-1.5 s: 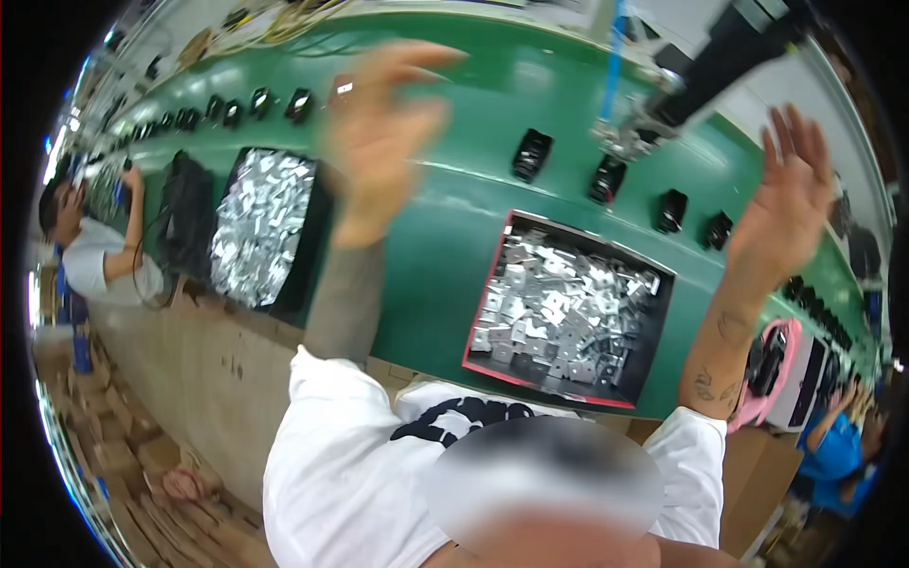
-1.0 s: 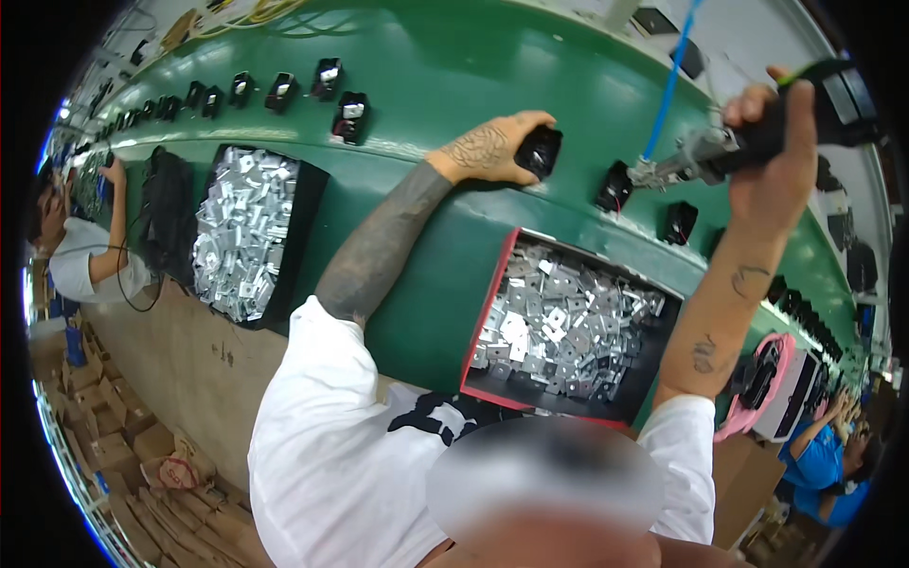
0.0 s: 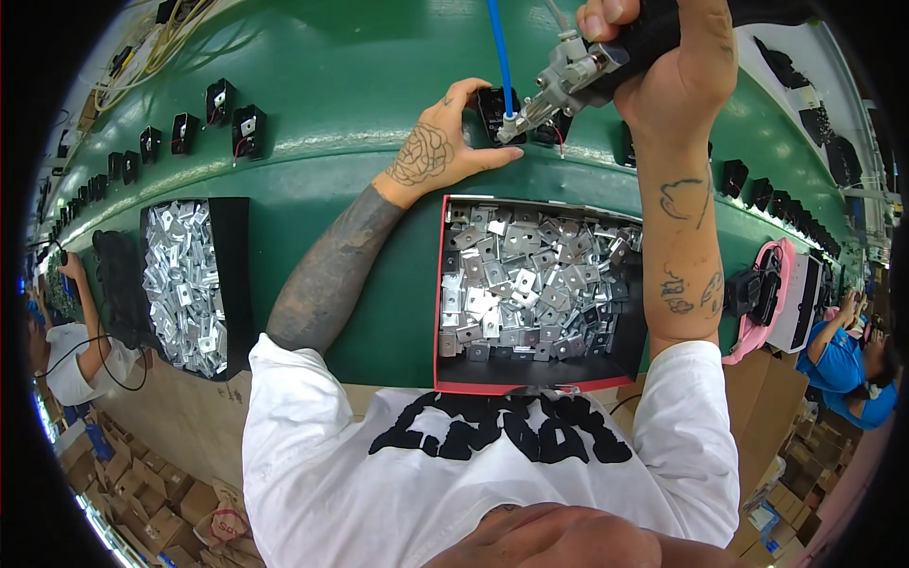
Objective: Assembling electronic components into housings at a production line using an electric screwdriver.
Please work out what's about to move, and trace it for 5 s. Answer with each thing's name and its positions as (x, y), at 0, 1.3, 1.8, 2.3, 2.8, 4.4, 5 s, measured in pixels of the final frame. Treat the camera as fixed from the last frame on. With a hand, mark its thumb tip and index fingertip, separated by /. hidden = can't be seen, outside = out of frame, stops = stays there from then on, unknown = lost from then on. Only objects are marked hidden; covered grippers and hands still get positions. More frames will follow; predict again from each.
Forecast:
black electric screwdriver: hidden (637, 42) (597, 51) (586, 52) (559, 57) (677, 57) (700, 37)
black plastic housing: (500, 116) (505, 128) (506, 132) (507, 135) (500, 137) (435, 87) (435, 87)
left hand: (512, 155)/(490, 91) (507, 163)/(501, 98) (505, 167)/(499, 97) (505, 165)/(499, 95) (498, 161)/(483, 89) (529, 258)/(524, 255) (420, 83)/(416, 76)

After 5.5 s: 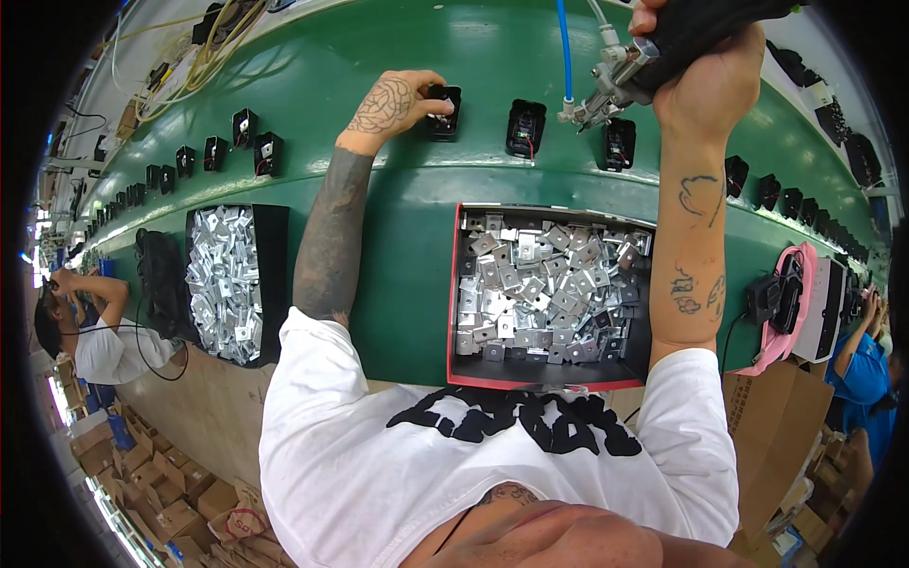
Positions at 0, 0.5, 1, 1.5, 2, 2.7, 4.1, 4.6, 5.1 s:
black electric screwdriver: (675, 37) (673, 38) (672, 38) (651, 56) (565, 60) (551, 67) (558, 61) (554, 62) (593, 66)
black plastic housing: (525, 128) (525, 128) (525, 128) (525, 128) (517, 131) (527, 137) (518, 124) (516, 123) (505, 111)
small metal bracket: (442, 106) (441, 102) (439, 100) (400, 92) stops
left hand: (448, 109)/(438, 96) (437, 103)/(428, 93) (437, 103)/(433, 90) (431, 73)/(440, 44) (513, 155)/(521, 102) (524, 170)/(525, 107) (516, 150)/(507, 90) (516, 150)/(504, 90) (510, 144)/(499, 86)

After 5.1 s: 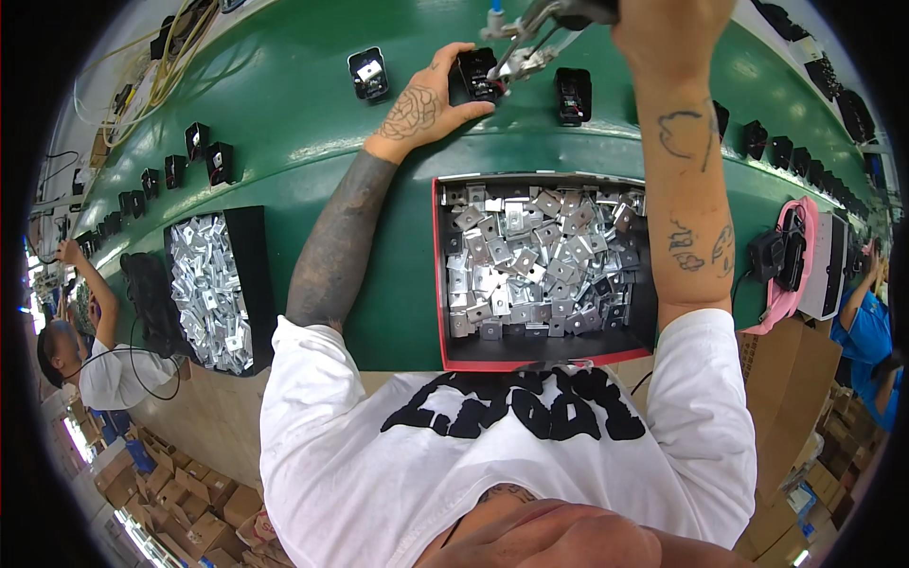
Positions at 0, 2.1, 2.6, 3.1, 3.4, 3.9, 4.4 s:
black electric screwdriver: (571, 14) (610, 7) (614, 4) (588, 13) (570, 19) (570, 19) (624, 15)
black plastic housing: (480, 75) (464, 54) (444, 50) stops
black plastic housing: (574, 95) (574, 95) (553, 92) (546, 102) (543, 94) (540, 93) (530, 91)
left hand: (489, 110)/(472, 51) (483, 78)/(478, 43) (554, 122)/(548, 65) (544, 137)/(530, 78) (547, 127)/(531, 65) (545, 125)/(527, 62) (539, 118)/(519, 62)

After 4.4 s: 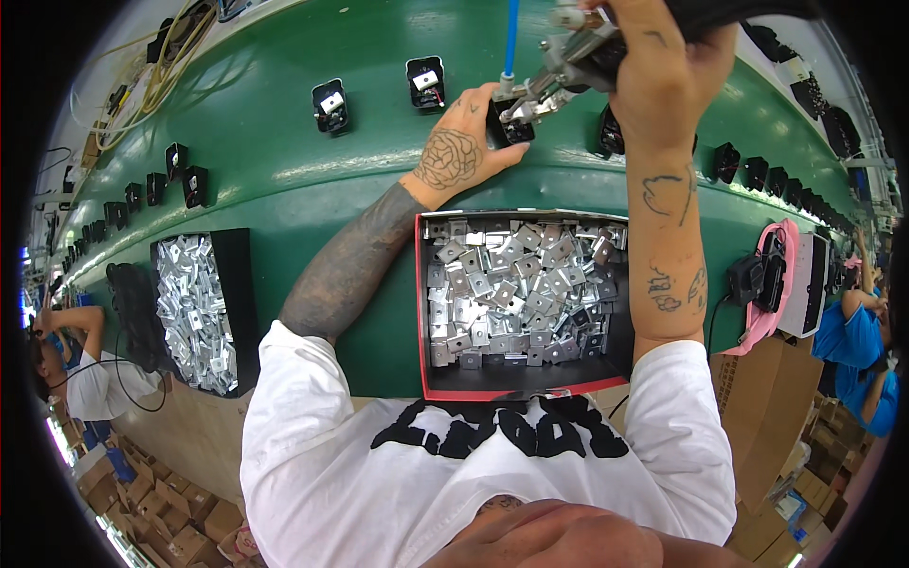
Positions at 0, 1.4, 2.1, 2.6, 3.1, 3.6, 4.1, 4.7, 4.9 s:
black electric screwdriver: (608, 50) (611, 55) outside (600, 31) (600, 39) (642, 48) (623, 43) (596, 46) (589, 46)
black plastic housing: (510, 122) (464, 84) stops
black plastic housing: (609, 132) (609, 132) (609, 132) (609, 132) (609, 132) (609, 132) (578, 128) (541, 131) (540, 131)
small metal bracket: hidden hidden hidden (473, 92) (487, 104) (475, 94) (459, 82) stops
left hand: (519, 147)/(500, 90) (487, 138)/(476, 85) (485, 261)/(491, 251) (465, 94)/(455, 91) (481, 103)/(478, 92) (533, 100)/(548, 67) (564, 160)/(569, 98) (538, 165)/(533, 96) (536, 164)/(530, 94)
right hand: outside outside outside outside outside outside (672, 1)/outside outside outside

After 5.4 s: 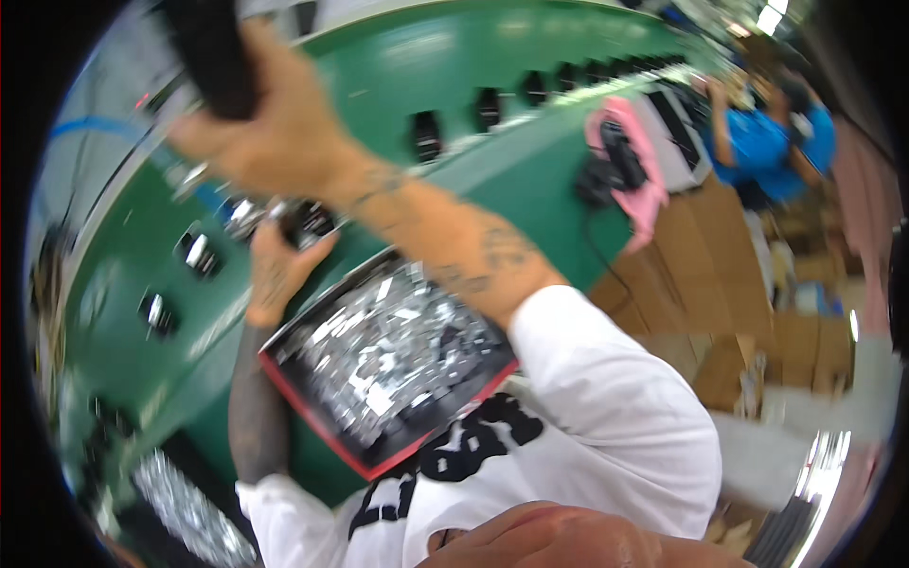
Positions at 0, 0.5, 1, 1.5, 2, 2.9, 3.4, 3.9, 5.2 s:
black electric screwdriver: (220, 71) (223, 58) (238, 72) (279, 140) (270, 149) (300, 133) (313, 165) (307, 149) (308, 116)
black plastic housing: (305, 223) (300, 222) (301, 219) (314, 202) (304, 199) (308, 202) (236, 208) stops
left hand: (329, 242)/(305, 205) (322, 229)/(290, 227) (322, 225)/(290, 222) (330, 226)/(291, 188) (330, 221)/(282, 182) (331, 225)/(286, 183) (371, 335)/(373, 334) (383, 317)/(384, 311) (282, 188)/(276, 169)
right hand: (188, 133)/(204, 65) (192, 141)/(215, 66) (203, 117)/(224, 58) (228, 97)/(235, 20) (231, 101)/(235, 33) (335, 49)/(326, 10) (250, 46)/(269, 9) (275, 52)/(292, 17) (258, 75)/(258, 56)

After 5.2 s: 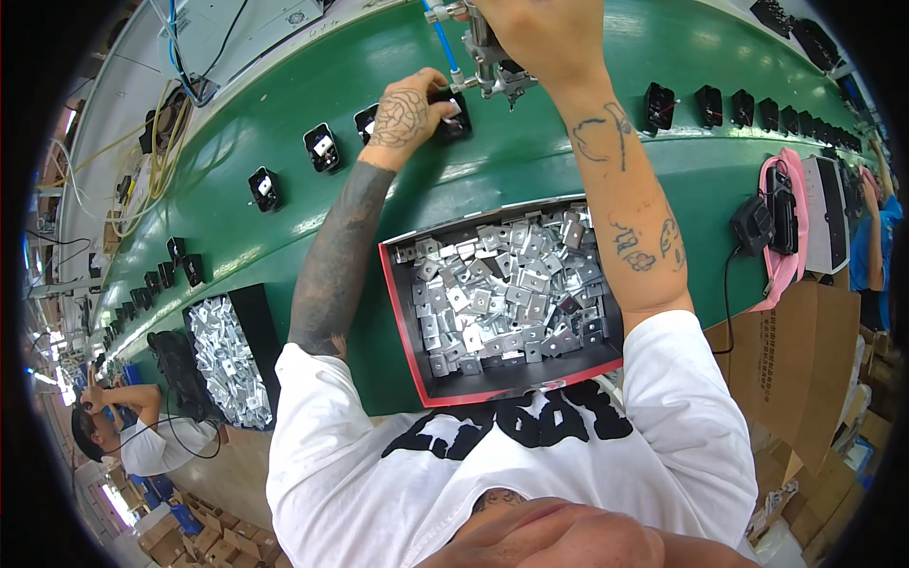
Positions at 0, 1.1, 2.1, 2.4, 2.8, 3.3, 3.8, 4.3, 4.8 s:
black electric screwdriver: (494, 45) outside (468, 56) (470, 60) (461, 57) (482, 50) (474, 54) (472, 55) (554, 49)
black plastic housing: hidden (502, 147) (496, 141) (499, 142) (497, 139) (483, 126) (486, 128) (489, 129) (482, 130)
small metal bracket: (450, 109) (416, 101) stops
left hand: (445, 109)/(442, 90) (505, 171)/(508, 114) (510, 174)/(485, 109) (511, 173)/(484, 109) (509, 168)/(481, 107) (501, 155)/(466, 100) (501, 156)/(463, 102) (503, 158)/(469, 106) (451, 161)/(443, 128)

